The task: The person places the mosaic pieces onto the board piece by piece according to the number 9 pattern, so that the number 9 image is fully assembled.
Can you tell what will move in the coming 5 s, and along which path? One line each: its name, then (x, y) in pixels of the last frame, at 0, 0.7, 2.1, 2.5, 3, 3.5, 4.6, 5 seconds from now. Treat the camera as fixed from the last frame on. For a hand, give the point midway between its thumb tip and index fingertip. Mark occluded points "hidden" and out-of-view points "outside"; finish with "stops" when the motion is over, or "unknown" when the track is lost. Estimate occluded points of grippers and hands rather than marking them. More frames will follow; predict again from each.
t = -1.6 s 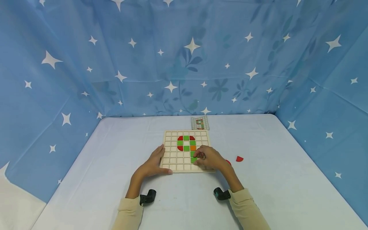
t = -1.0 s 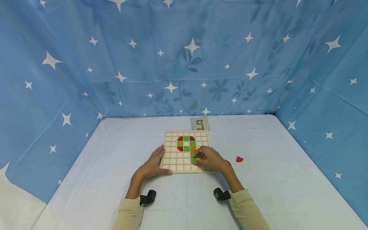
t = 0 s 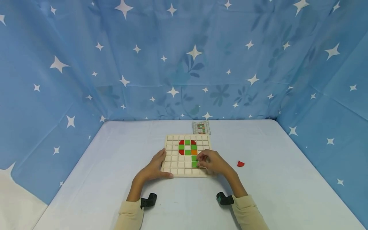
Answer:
red quarter-circle tile: (240, 164) hidden (239, 162) (239, 161) (237, 161) (234, 158) (212, 159) (203, 162)
right hand: (200, 162) (218, 155) (241, 164) (240, 165) (238, 163) (235, 160) (212, 162) (203, 165)

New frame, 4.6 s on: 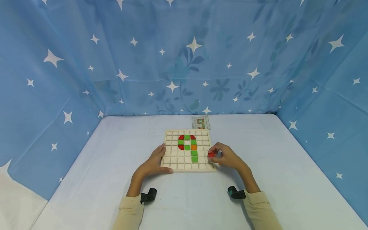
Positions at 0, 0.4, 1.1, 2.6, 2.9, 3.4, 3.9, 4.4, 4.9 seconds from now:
red quarter-circle tile: (212, 155) (203, 158) (197, 159) (195, 165) stops
right hand: (212, 158) (203, 161) (198, 163) (196, 167) (196, 167) (197, 165) (198, 162) (206, 156) (217, 155)

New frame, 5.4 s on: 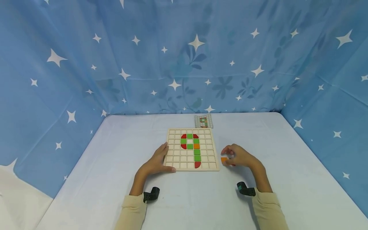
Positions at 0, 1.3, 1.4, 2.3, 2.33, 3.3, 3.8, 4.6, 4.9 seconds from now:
orange square tile: (224, 160) (223, 157) (223, 156) (221, 152) (221, 152) (213, 153) (207, 155) (198, 158) (194, 159)
right hand: (226, 160) (227, 159) (227, 158) (225, 154) (225, 154) (216, 155) (210, 158) (200, 160) (197, 162)

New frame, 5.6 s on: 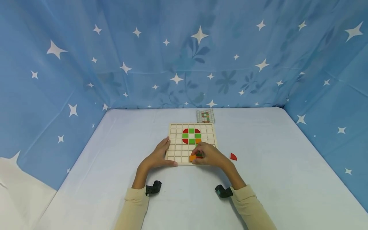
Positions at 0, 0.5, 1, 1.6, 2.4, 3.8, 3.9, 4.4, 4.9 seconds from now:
right hand: (195, 160) (195, 161) (195, 161) (195, 161) (202, 154) (236, 154) stops

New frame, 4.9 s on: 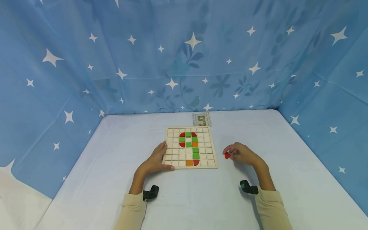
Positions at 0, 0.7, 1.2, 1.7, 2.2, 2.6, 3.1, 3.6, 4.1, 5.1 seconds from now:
red quarter-circle tile: (227, 155) (223, 155) (223, 155) (222, 154) (218, 153) (210, 151) (199, 151) (191, 153) (185, 158) (183, 161)
right hand: (231, 156) (229, 157) (227, 157) (228, 156) (222, 155) (214, 154) (203, 153) (195, 156) (188, 161) (186, 165)

